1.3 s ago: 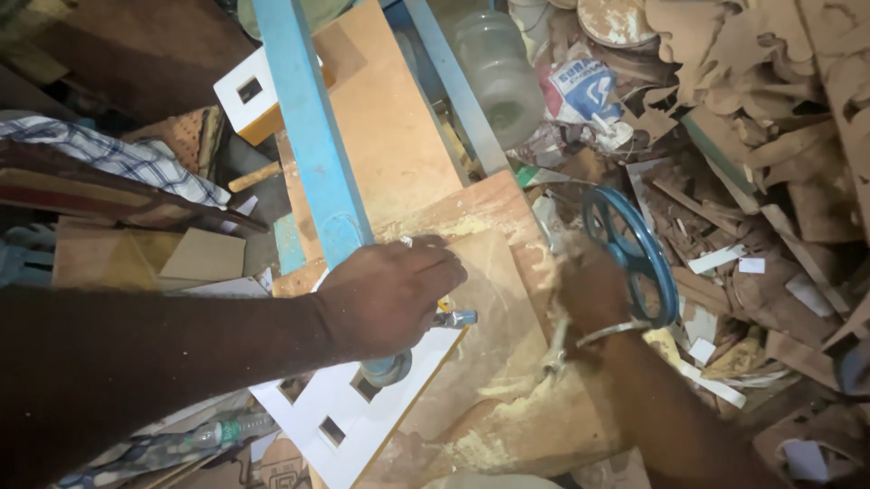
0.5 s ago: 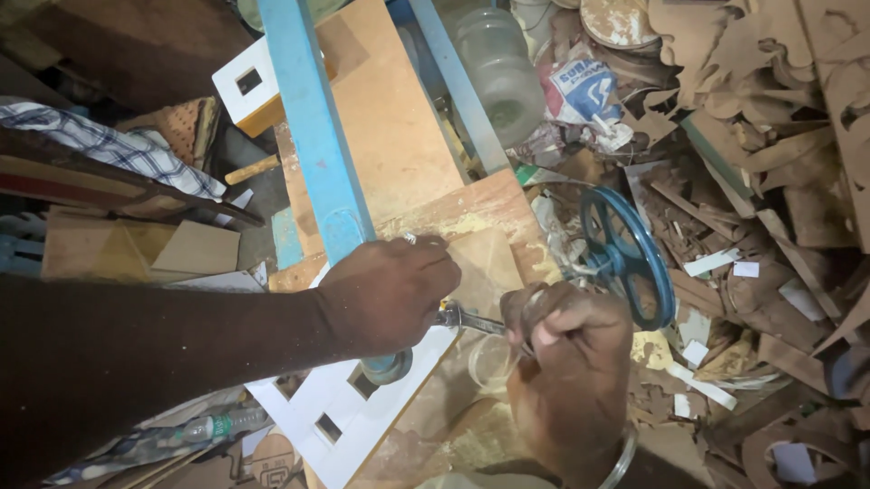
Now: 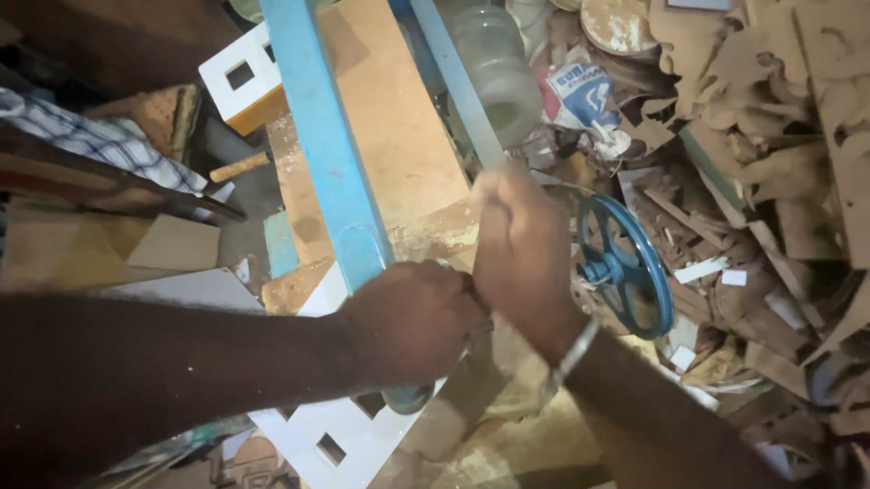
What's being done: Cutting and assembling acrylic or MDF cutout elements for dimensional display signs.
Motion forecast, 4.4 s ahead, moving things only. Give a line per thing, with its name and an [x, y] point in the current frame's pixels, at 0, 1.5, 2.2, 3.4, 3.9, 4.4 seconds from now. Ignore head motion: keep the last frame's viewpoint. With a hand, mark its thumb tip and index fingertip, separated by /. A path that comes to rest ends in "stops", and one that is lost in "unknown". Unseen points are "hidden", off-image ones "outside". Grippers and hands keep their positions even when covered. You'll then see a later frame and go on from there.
white box panel with yellow sides and a long slot: [351, 405] [396, 393] [511, 360] [521, 362] [526, 353] [522, 353]
left hand: [450, 344]/[459, 327] [399, 337]/[391, 295] [397, 352]/[394, 342] [434, 374]/[432, 346] [335, 252]/[343, 252] [336, 254]/[329, 249]

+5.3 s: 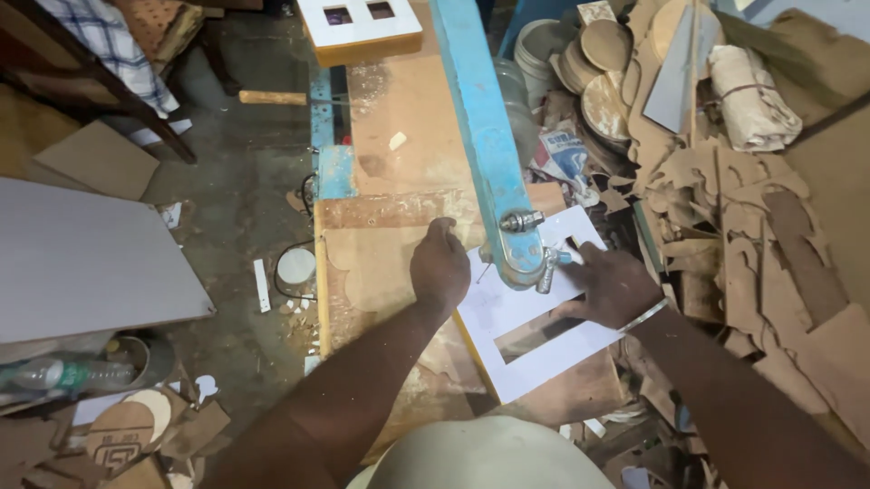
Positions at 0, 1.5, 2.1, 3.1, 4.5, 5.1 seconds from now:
white box panel with yellow sides and a long slot: [540, 306] [534, 305] [529, 315] [526, 327] stops
steel open-ended wrench: [572, 254] [587, 247] [592, 262] [593, 287] stops
left hand: [450, 233]/[452, 224] [451, 228]/[454, 221] [453, 226]/[456, 219] [456, 219]/[458, 216] stops
right hand: [561, 311]/[557, 264] [566, 314]/[580, 259] [560, 327]/[585, 276] [546, 344]/[586, 295] stops

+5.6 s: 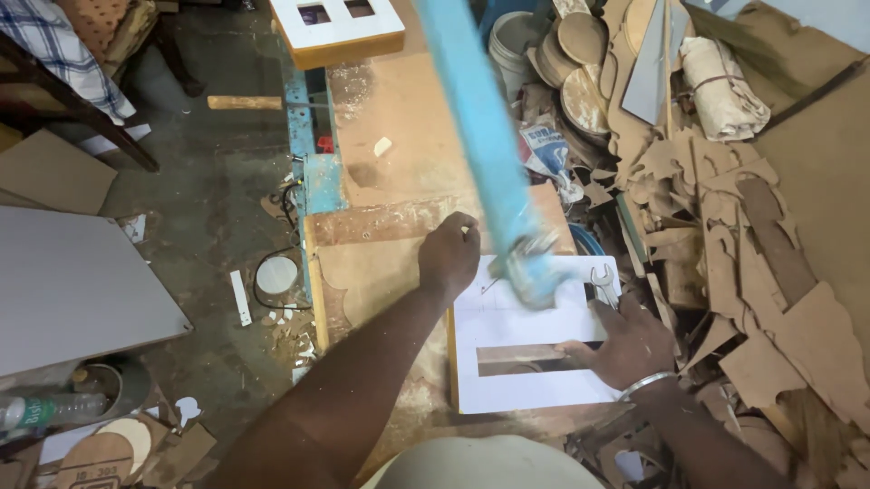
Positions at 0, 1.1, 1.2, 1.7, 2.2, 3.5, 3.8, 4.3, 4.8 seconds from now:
white box panel with yellow sides and a long slot: [536, 331] [532, 328] [533, 327] [535, 326] [533, 324] [537, 322] [538, 318] [535, 313] [542, 323]
steel open-ended wrench: [605, 289] [605, 290] [604, 291] [604, 286] [604, 287] [605, 283] [603, 275] [599, 271] [620, 244]
left hand: [471, 227]/[472, 225] [483, 222]/[482, 216] [485, 223]/[485, 215] [476, 219]/[477, 218] [476, 212]/[477, 213] [480, 211]/[478, 211] [472, 213]/[471, 204] [467, 292]/[447, 261] [469, 300]/[448, 268]
right hand: [560, 350]/[586, 295] [555, 352]/[592, 303] [556, 351]/[593, 304] [556, 350]/[590, 299] [554, 349]/[589, 298] [557, 344]/[596, 290] [561, 336]/[597, 288] [563, 336]/[595, 290] [591, 280]/[603, 262]

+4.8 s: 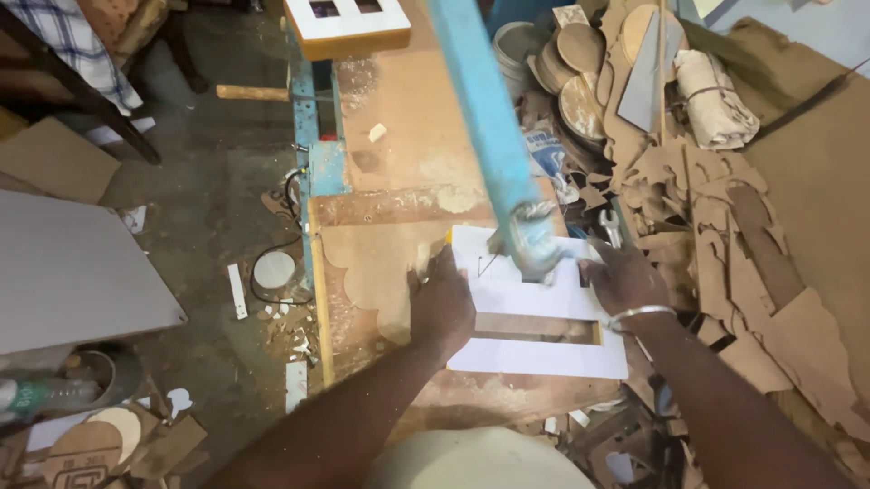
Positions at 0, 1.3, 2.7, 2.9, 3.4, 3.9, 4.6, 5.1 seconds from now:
white box panel with yellow sides and a long slot: [534, 304] [457, 347] [454, 345] [452, 345] [454, 340] [456, 336] stops
steel open-ended wrench: [610, 231] [550, 362] hidden hidden hidden hidden hidden hidden
left hand: [465, 281]/[446, 249] [472, 241]/[466, 237] [461, 261]/[449, 229] [460, 260]/[450, 229] [459, 254]/[448, 224] [459, 250]/[447, 223] stops
right hand: [583, 263]/[594, 248] [519, 399]/[544, 409] [524, 282]/[535, 281] [523, 283]/[526, 281] [521, 285]/[542, 280] [508, 284]/[526, 256] [511, 278]/[522, 261] [523, 271]/[519, 245]

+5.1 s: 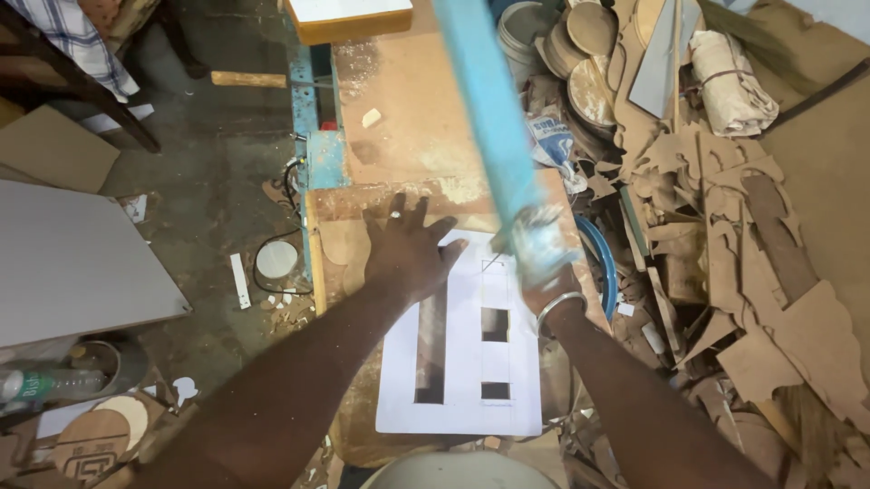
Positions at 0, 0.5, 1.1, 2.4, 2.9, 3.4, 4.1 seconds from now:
white box panel with yellow sides and a long slot: [459, 331] [462, 329] [460, 325] [420, 274] [417, 263] stops
left hand: [461, 244]/[449, 217] [464, 244]/[450, 218] [466, 287]/[444, 238] [472, 248]/[479, 207] [464, 241]/[469, 212] [422, 285]/[416, 222] [416, 289]/[414, 224]
right hand: [527, 266]/[523, 240] [529, 267]/[534, 248] [518, 265]/[532, 243] [528, 302]/[532, 308] [516, 281]/[521, 286] [519, 294]/[525, 307] [522, 291]/[527, 308]

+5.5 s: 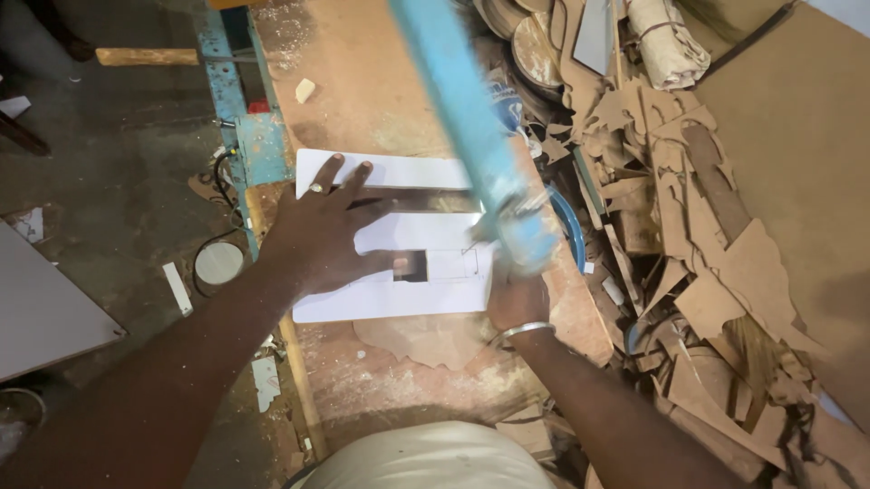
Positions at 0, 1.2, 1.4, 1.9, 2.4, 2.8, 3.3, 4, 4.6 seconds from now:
left hand: [402, 267]/[389, 200] [397, 259]/[390, 197] [397, 259]/[392, 197] [400, 259]/[392, 196] [400, 257]/[392, 194] stops
right hand: [497, 271]/[500, 266] [498, 262]/[499, 258] [498, 252]/[504, 262] [500, 246]/[501, 256] [502, 247]/[503, 252] [502, 252]/[507, 256] [505, 267]/[510, 253] [502, 264]/[501, 255] [502, 260]/[498, 248]

